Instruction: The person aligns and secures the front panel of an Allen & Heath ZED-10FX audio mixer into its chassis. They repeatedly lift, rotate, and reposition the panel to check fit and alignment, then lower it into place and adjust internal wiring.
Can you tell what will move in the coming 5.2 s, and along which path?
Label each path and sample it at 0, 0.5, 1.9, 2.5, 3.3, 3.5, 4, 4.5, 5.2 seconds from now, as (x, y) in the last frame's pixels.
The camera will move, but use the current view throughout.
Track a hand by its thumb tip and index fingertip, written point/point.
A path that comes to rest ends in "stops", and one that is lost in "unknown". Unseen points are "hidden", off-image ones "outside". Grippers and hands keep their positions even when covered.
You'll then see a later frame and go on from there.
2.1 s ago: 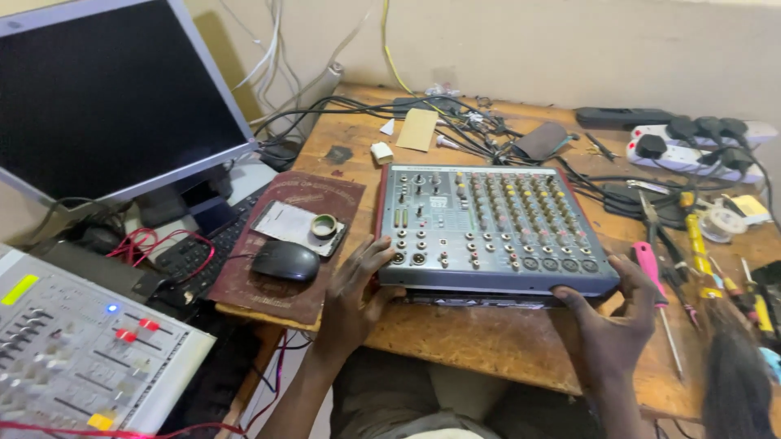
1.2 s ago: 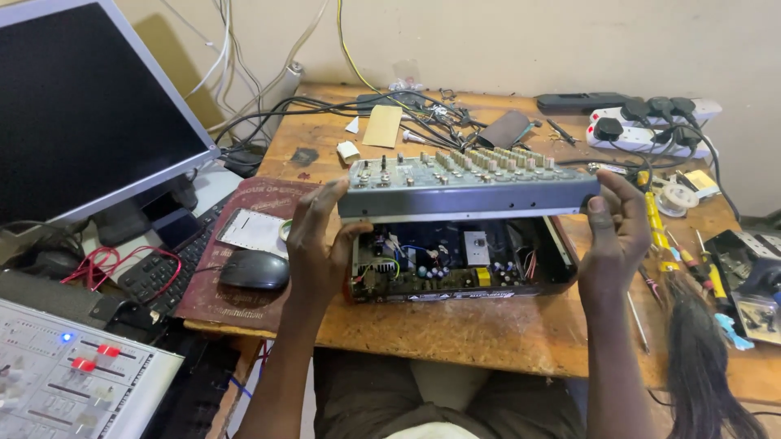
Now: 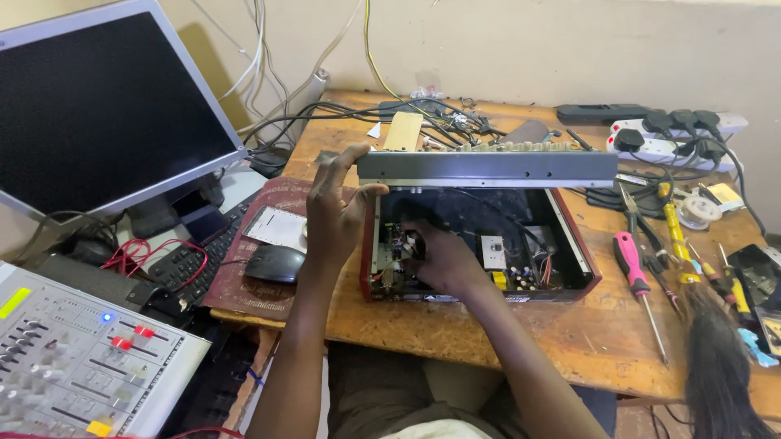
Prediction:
grey mixer front panel with knobs: (487, 166) (488, 179) (493, 180) (492, 180) (496, 179) (497, 179) (498, 178) (496, 178) (493, 196)
left hand: (387, 184)/(364, 143) (387, 199)/(366, 162) (390, 198)/(369, 160) (389, 199)/(368, 161) (391, 199)/(371, 160) (393, 198)/(374, 158) (395, 198)/(372, 159) (392, 197)/(369, 157) (372, 211)/(369, 178)
right hand: (403, 263)/(402, 228) (419, 247)/(407, 232) (381, 222)/(392, 218) (381, 227)/(396, 233) (406, 218)/(405, 219) (404, 226)/(406, 222) (409, 226)/(396, 208) (393, 236)/(383, 209) (391, 253)/(405, 226)

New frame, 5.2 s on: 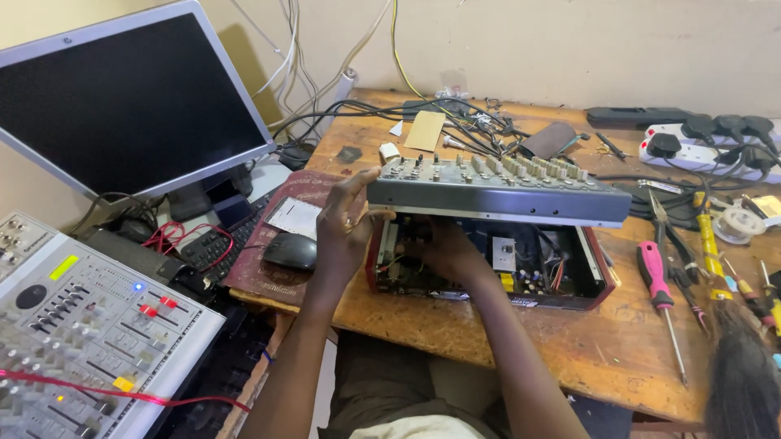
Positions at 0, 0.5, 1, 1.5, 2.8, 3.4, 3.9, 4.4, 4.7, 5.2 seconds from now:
grey mixer front panel with knobs: (497, 193) (496, 185) (500, 158) (498, 157) (483, 219) (481, 220) (479, 211) (492, 171) (495, 168) (492, 162)
blue and white internal mixer wires: (409, 241) (409, 243) (408, 239) (406, 238) hidden hidden hidden hidden (412, 231) (443, 230)
left hand: (377, 202)/(375, 171) (389, 198)/(376, 161) (397, 167)/(374, 127) (397, 170)/(375, 128) (394, 261)/(381, 236) (396, 267)/(378, 244) (377, 242)/(363, 212) (392, 185)/(373, 150) (395, 184)/(373, 147) (395, 178)/(374, 141)
right hand: (395, 245)/(414, 222) (401, 251)/(404, 226) (400, 249)/(405, 224) (394, 251)/(404, 218) (580, 238)/(588, 230) (586, 238)/(590, 231) (590, 214)/(593, 212) (421, 252)/(414, 221) (404, 237)/(406, 212) (441, 208)/(447, 206)

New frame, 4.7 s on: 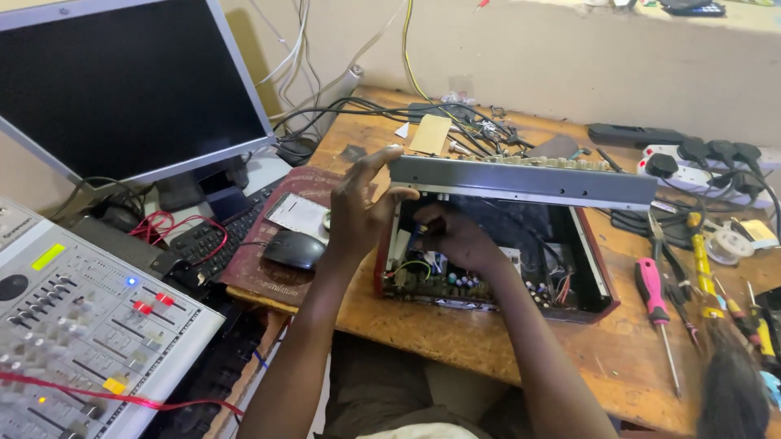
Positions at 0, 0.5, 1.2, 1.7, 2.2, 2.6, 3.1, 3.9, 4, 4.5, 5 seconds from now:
grey mixer front panel with knobs: (521, 182) (519, 175) (517, 177) (519, 176) (516, 189) (517, 187) (516, 189) (500, 232) (495, 230) (496, 238) (498, 242)
blue and white internal mixer wires: (422, 238) (449, 237) (450, 233) (449, 232) (444, 234) (441, 233) (439, 236) hidden hidden hidden hidden
left hand: (417, 191)/(397, 151) (417, 184)/(399, 145) (414, 184)/(398, 146) (414, 182)/(400, 143) (414, 198)/(396, 158) (416, 196)/(396, 154) (415, 198)/(395, 154) (406, 273)/(392, 236) (410, 275)/(390, 238) (408, 286)/(386, 244) (420, 279)/(393, 228)
right hand: (415, 244)/(417, 217) (450, 214)/(455, 213) (468, 216)/(471, 207) (456, 216)/(463, 205) (457, 219)/(459, 214) (454, 231)/(454, 228) (445, 232)/(456, 220) (592, 262)/(612, 248) (592, 259)/(601, 247) (596, 275)/(613, 261) (603, 285)/(630, 271)

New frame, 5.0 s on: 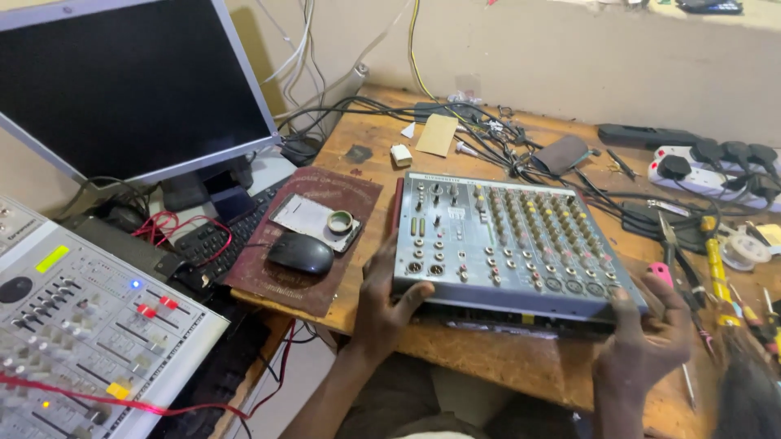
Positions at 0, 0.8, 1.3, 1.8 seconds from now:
left hand: (430, 285)/(402, 232) (443, 312)/(420, 262) (445, 315)/(417, 268) (439, 315)/(428, 259)
right hand: (619, 291)/(647, 277) (616, 267)/(607, 244) (621, 272)/(609, 247) (625, 268)/(604, 246)

